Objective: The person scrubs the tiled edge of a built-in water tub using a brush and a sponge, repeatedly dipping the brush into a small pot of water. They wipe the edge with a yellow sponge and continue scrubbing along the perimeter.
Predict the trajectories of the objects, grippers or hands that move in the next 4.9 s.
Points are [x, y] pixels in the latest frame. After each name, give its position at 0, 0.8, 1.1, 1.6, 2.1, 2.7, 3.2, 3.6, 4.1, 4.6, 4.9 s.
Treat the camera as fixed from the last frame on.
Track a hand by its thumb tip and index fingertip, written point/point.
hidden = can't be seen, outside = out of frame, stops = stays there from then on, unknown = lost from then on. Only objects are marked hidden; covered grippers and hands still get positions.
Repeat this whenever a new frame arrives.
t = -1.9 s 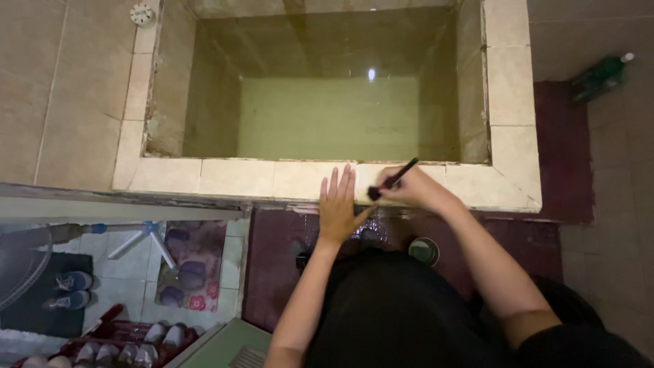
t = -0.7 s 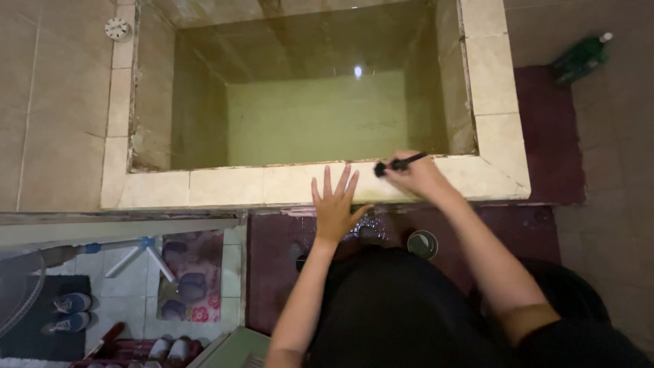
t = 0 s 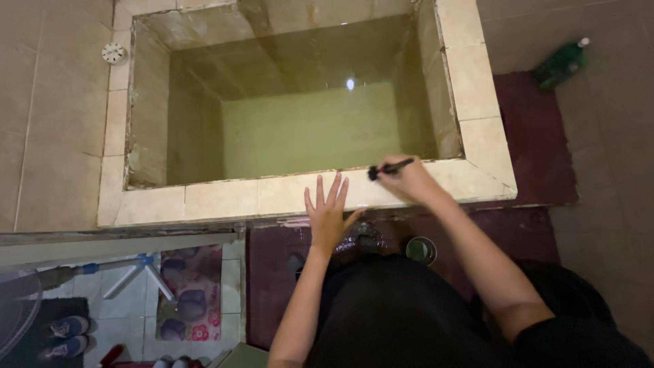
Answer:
black brush with red collar: [390, 168] [382, 186] [383, 181] [393, 175] [369, 170] [365, 170] [375, 171] [388, 165] [392, 174] [404, 176] [409, 174]
left hand: [364, 210]/[344, 179] [365, 212]/[344, 179] [367, 214]/[345, 180] [367, 209]/[344, 178] [370, 209]/[334, 177] [369, 210]/[333, 176] [369, 210]/[336, 176] [368, 208]/[347, 176] [372, 209]/[350, 178] [379, 213]/[356, 176] [377, 213]/[358, 175]
right hand: [380, 180]/[381, 177] [375, 197]/[374, 191] [375, 192]/[375, 186] [381, 186]/[378, 180] [360, 181]/[360, 175] [356, 183]/[355, 177] [361, 186]/[361, 179] [374, 177]/[376, 170] [377, 190]/[377, 183] [387, 189]/[387, 183] [393, 185]/[396, 178]

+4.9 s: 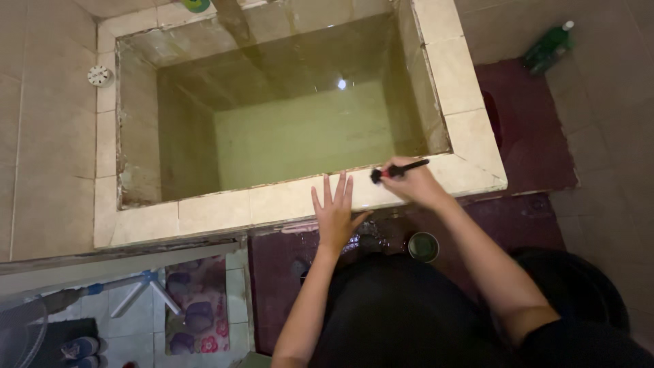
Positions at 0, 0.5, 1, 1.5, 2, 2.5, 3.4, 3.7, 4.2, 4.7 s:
black brush with red collar: [399, 170] [396, 185] [408, 219] [426, 225] [479, 296] [471, 294] [429, 261] [434, 259] [456, 263] [501, 295]
gray water dipper pot: [423, 246] [423, 246] [423, 246] [423, 246] [423, 246] [423, 246] [426, 244] [426, 249] [446, 248] [485, 267]
green and yellow sponge: hidden hidden hidden [437, 249] [437, 249] [437, 249] [437, 249] [436, 250] [453, 249] [489, 269]
left hand: [372, 212]/[348, 176] [369, 213]/[352, 178] [358, 220]/[358, 194] [354, 240]/[361, 222] [401, 282]/[413, 269] [451, 273]/[458, 261] [441, 241]/[443, 234] [435, 243]/[435, 236] [444, 246]/[445, 239] [461, 280]/[466, 274]
right hand: [384, 182]/[386, 175] [381, 198]/[381, 193] [390, 212]/[395, 204] [415, 211]/[419, 210] [482, 289]/[472, 290] [482, 280]/[468, 282] [426, 250]/[425, 253] [429, 255]/[428, 262] [449, 262]/[443, 263] [492, 287]/[494, 288]

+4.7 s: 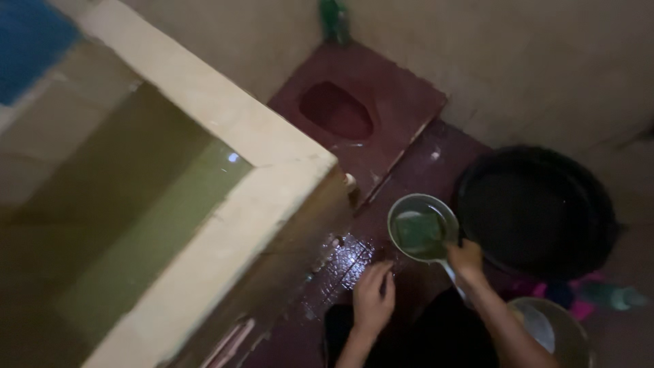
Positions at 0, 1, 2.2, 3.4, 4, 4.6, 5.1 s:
black brush with red collar: [462, 241] [382, 156] [265, 62] [200, 89] [246, 241] [194, 264] [187, 258]
gray water dipper pot: [423, 228] [311, 185] [182, 121] stops
green and yellow sponge: [419, 231] [298, 191] [179, 133] stops
left hand: [389, 276]/[390, 265] [262, 310]/[257, 296] [287, 265]/[278, 258] [290, 276]/[278, 271] [275, 293]/[222, 289] [274, 302]/[213, 305] [277, 301]/[214, 304]
right hand: [447, 241]/[452, 239] [362, 178]/[366, 174] [253, 76]/[256, 90] [177, 120]/[186, 129] [242, 264]/[237, 258] [188, 288]/[195, 285] [185, 274]/[203, 271]

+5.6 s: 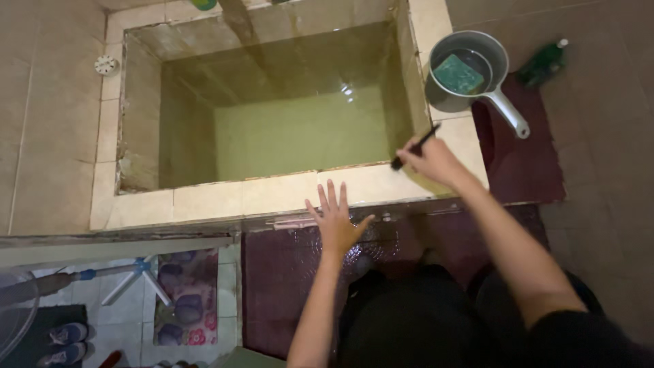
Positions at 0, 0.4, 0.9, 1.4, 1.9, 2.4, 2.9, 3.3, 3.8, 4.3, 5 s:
black brush with red collar: [415, 147] [431, 163] [430, 182] [397, 213] [439, 222] [475, 225] [442, 174] [439, 171] [479, 171] [490, 179] [488, 176]
left hand: [373, 217]/[340, 184] [391, 222]/[366, 183] [388, 225]/[371, 185] [375, 205]/[375, 185] [373, 205]/[373, 185] [398, 216]/[390, 188] [404, 215]/[392, 188] [404, 203]/[395, 178] [437, 186]/[417, 161] [450, 190]/[435, 163] [449, 201]/[444, 178]
right hand: [404, 156]/[407, 158] [416, 167]/[418, 167] [413, 181]/[412, 181] [391, 217]/[389, 207] [431, 211]/[433, 204] [464, 208]/[466, 201] [426, 172]/[426, 168] [427, 174]/[426, 174] [462, 173]/[462, 170] [478, 174]/[474, 170] [473, 172]/[469, 169]

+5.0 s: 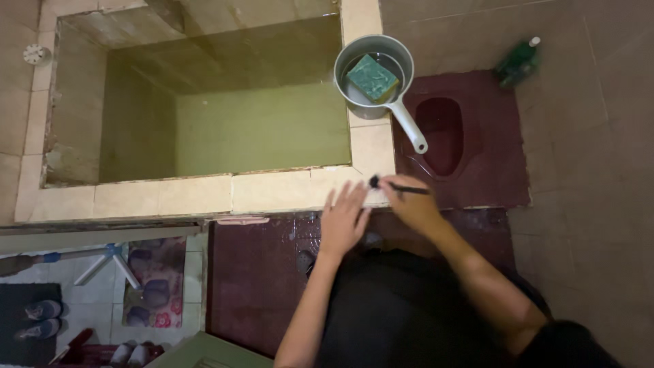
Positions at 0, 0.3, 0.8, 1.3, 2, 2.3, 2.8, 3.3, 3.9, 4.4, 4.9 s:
black brush with red collar: [399, 187] [391, 170] [365, 178] [399, 76] [394, 64] [327, 131] [247, 196] [253, 219] [257, 199] [242, 181] [254, 177]
green and yellow sponge: [372, 79] [372, 79] [372, 79] [372, 79] [365, 62] [378, 70] stops
left hand: [368, 209]/[364, 185] [340, 196]/[321, 176] [348, 213]/[347, 199] [360, 205]/[351, 180] [332, 218]/[316, 194] [281, 220]/[258, 197] [240, 229]/[210, 203] [243, 229]/[217, 202] [240, 229]/[217, 202] [237, 223]/[212, 200] [241, 223]/[218, 197]
right hand: [383, 183]/[383, 178] [372, 169]/[373, 166] [354, 180]/[355, 180] [380, 81]/[381, 72] [369, 72]/[381, 68] [306, 139]/[308, 137] [237, 202]/[240, 197] [246, 213]/[241, 208] [246, 198]/[248, 193] [233, 186]/[236, 183] [244, 182]/[248, 181]

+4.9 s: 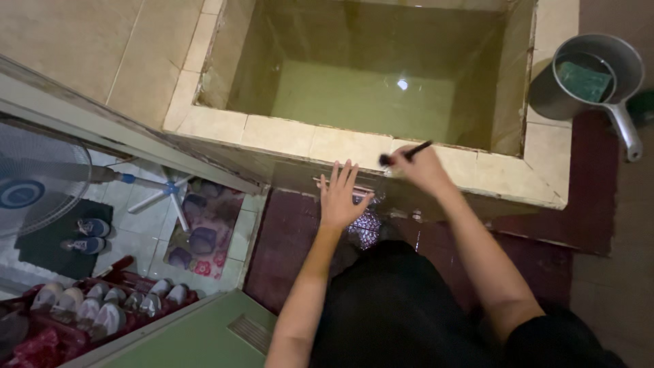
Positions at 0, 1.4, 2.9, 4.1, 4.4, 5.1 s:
black brush with red collar: [406, 153] [382, 101] [416, 139] [373, 171] [389, 194] [420, 190]
left hand: [372, 195]/[355, 164] [373, 175]/[361, 154] [393, 174]/[380, 143] [358, 218]/[340, 191] [357, 227]/[339, 204] [360, 233]/[347, 214]
right hand: [395, 156]/[394, 156] [371, 112]/[373, 114] [405, 144]/[404, 148] [363, 171]/[362, 166] [381, 190]/[381, 185] [408, 182]/[406, 179]

